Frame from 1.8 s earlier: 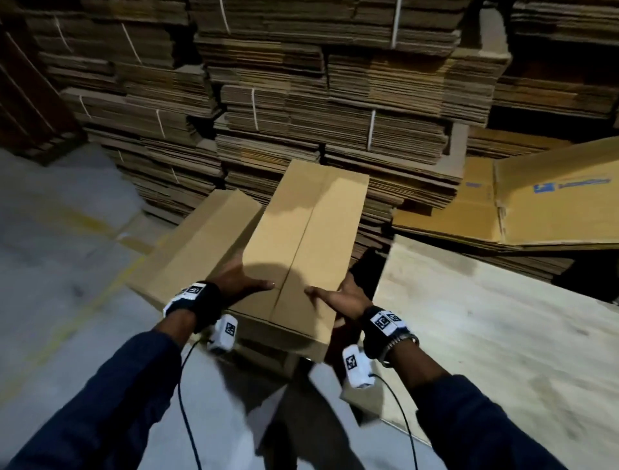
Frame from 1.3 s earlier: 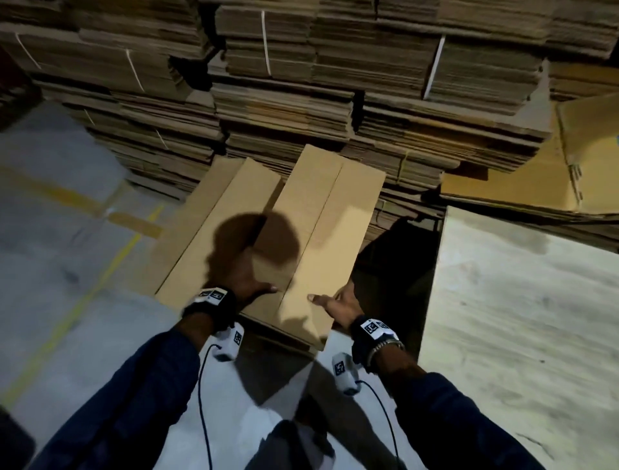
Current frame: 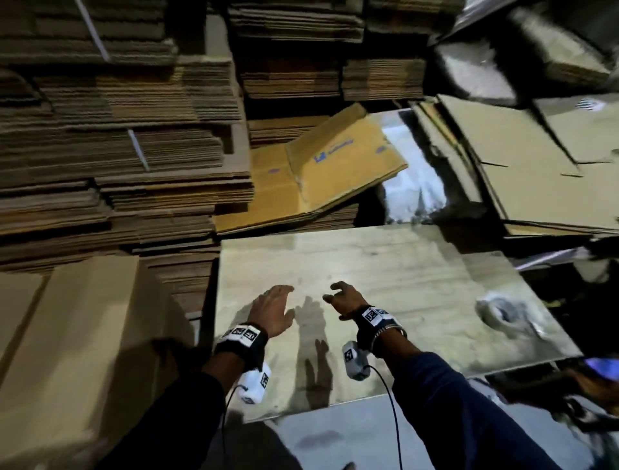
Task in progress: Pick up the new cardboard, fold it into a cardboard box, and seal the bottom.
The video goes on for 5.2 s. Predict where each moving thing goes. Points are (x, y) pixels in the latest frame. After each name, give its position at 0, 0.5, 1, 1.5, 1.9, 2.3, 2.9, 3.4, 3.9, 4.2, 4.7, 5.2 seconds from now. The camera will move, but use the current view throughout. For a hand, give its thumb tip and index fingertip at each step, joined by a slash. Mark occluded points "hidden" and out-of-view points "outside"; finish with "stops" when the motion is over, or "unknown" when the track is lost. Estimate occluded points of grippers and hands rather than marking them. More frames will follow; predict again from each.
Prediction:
plain brown foldable cardboard box: (537, 170) (537, 170) (537, 170) (537, 170) (541, 165) (558, 166) (516, 177) (416, 176) (389, 215) (392, 255) (370, 258) (346, 297)
left hand: (291, 310)/(290, 288) (391, 277)/(389, 259) (437, 239)/(435, 224) (488, 212)/(481, 198) (502, 210)/(497, 199) (522, 187)/(508, 195) (480, 179)/(473, 179) (395, 177)/(389, 173) (337, 203)/(326, 199) (336, 225)/(326, 224) (313, 232)/(304, 228) (279, 293)/(267, 289)
right hand: (323, 295)/(329, 289) (413, 273)/(416, 269) (461, 234)/(464, 227) (486, 200)/(507, 186) (508, 195)/(513, 188) (541, 177)/(532, 184) (520, 189)/(511, 183) (461, 193)/(450, 175) (434, 236)/(453, 244) (449, 252)/(480, 262) (482, 233)/(493, 207) (442, 278)/(444, 258)

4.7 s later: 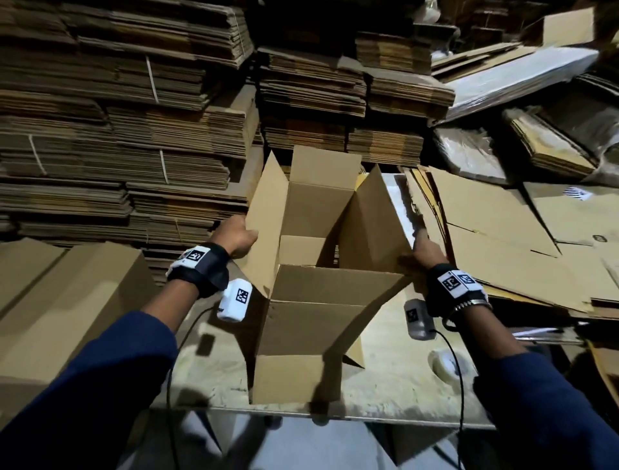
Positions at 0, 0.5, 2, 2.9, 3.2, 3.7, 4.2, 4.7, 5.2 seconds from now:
plain brown foldable cardboard box: (319, 276) (294, 308) (290, 306) (292, 288) (293, 289) (285, 293) (308, 294) (309, 291) (294, 298)
left hand: (256, 230)/(253, 228) (226, 280)/(219, 276) (256, 317)/(240, 291) (258, 254)/(257, 235) (260, 254)/(253, 235) (227, 253)/(220, 255) (284, 259)/(279, 252) (285, 306)/(284, 282) (286, 306)/(285, 282)
right hand: (398, 259)/(413, 241) (368, 297)/(376, 282) (328, 325)/(351, 313) (312, 217)/(337, 206) (322, 182)/(319, 197) (311, 237)/(313, 235) (326, 259)/(337, 262) (366, 244)/(368, 266) (319, 264)/(316, 272)

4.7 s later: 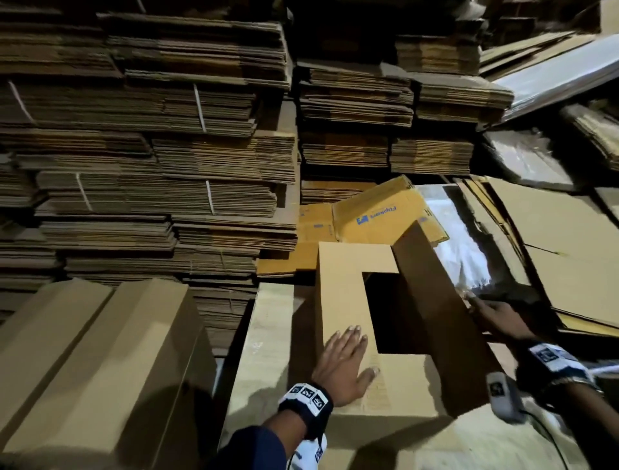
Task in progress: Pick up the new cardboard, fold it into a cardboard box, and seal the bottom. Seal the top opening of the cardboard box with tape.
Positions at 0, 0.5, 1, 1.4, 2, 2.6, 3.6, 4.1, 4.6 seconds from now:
plain brown foldable cardboard box: (387, 339) (371, 348) (368, 342) (367, 330) stops
roll of clear tape: hidden hidden (600, 429) (588, 424) (576, 419) (545, 363) (409, 312) (384, 309) (376, 271)
left hand: (375, 369)/(365, 335) (374, 368)/(366, 335) (396, 349)/(385, 327) (551, 390)/(538, 373) (570, 449)/(571, 430) (536, 371)/(519, 356) (414, 320)/(402, 309) (391, 315)/(384, 308) (388, 268)/(370, 273)
right hand: (467, 292)/(467, 317) (411, 318)/(407, 327) (412, 359)/(407, 352) (545, 406)/(541, 393) (590, 457)/(589, 456) (538, 360)/(546, 363) (395, 292)/(397, 296) (372, 293)/(379, 297) (367, 243)/(369, 246)

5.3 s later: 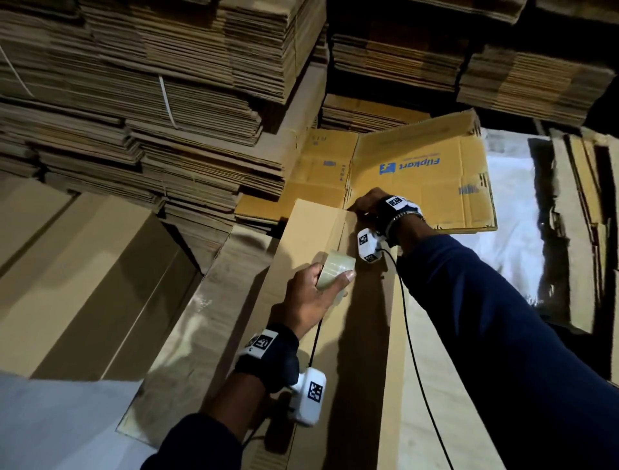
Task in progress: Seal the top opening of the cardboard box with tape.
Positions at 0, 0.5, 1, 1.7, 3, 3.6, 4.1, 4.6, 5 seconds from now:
roll of clear tape: (336, 272) (335, 273) (329, 296) (333, 327) (302, 419) outside outside outside outside
left hand: (352, 272)/(341, 271) (349, 273)/(341, 272) (345, 292)/(341, 299) (345, 331)/(341, 332) (303, 444)/(308, 438) outside outside outside outside
right hand: (348, 212)/(355, 215) (354, 213)/(354, 215) (337, 218)/(353, 224) (332, 258)/(342, 226) (309, 344)/(324, 305) (301, 368)/(319, 324) (308, 413)/(311, 363) (287, 426)/(309, 367) outside/(288, 428)

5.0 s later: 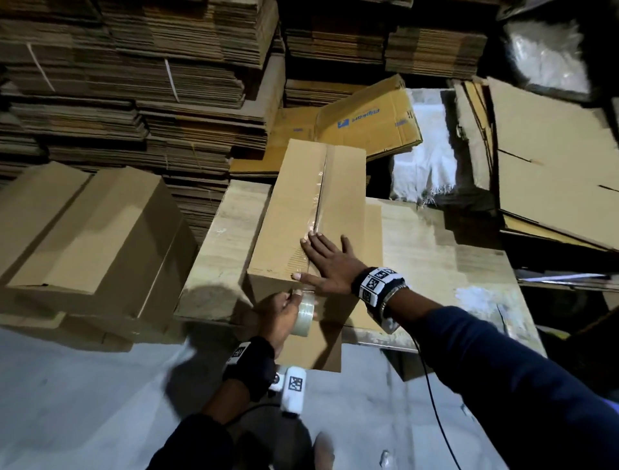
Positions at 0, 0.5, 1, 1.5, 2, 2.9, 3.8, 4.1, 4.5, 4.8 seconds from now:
roll of clear tape: (302, 317) (316, 289) (310, 283) (309, 283) (309, 283) (309, 283) (308, 293) (307, 297) stops
small knife: (503, 322) (503, 322) (503, 322) (503, 322) (508, 313) (395, 233) (335, 244) (326, 242) (327, 266) (323, 268)
left hand: (304, 288)/(306, 302) (314, 263)/(316, 273) (312, 276)/(306, 273) (409, 313)/(414, 307) (425, 340)/(424, 315) (388, 272)/(393, 260) (313, 268)/(310, 273) (308, 270)/(312, 271) (310, 271)/(312, 276) (311, 273)/(313, 278)
right hand: (299, 275)/(303, 239) (313, 259)/(312, 235) (311, 253)/(319, 225) (442, 316)/(452, 300) (502, 332)/(520, 318) (396, 244)/(399, 241) (327, 253)/(336, 241) (330, 249)/(335, 237) (335, 274)/(330, 265) (335, 280)/(329, 273)

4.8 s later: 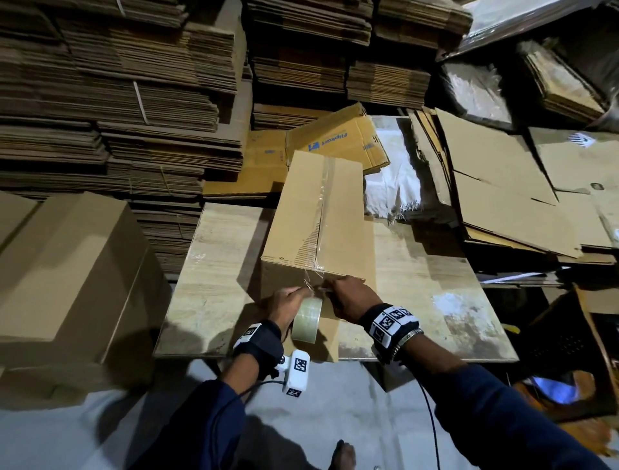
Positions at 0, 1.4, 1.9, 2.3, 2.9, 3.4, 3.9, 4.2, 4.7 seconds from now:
roll of clear tape: (307, 320) (283, 310) (297, 302) (302, 301) (249, 268) (240, 253) (246, 262) stops
small knife: (324, 288) (334, 225) (332, 238) stops
left hand: (311, 294)/(313, 299) (290, 282)/(293, 286) (305, 279)/(307, 277) (316, 274)/(313, 270) (275, 266)/(253, 267) (264, 247)/(229, 247) (262, 252)/(251, 261) stops
right hand: (336, 299)/(328, 293) (328, 239)/(338, 228) (303, 261)/(304, 264) (317, 273)/(318, 270) (383, 271)/(383, 276) (370, 279)/(369, 284) (356, 287)/(355, 294) (349, 243)/(349, 244) (266, 258)/(266, 236)

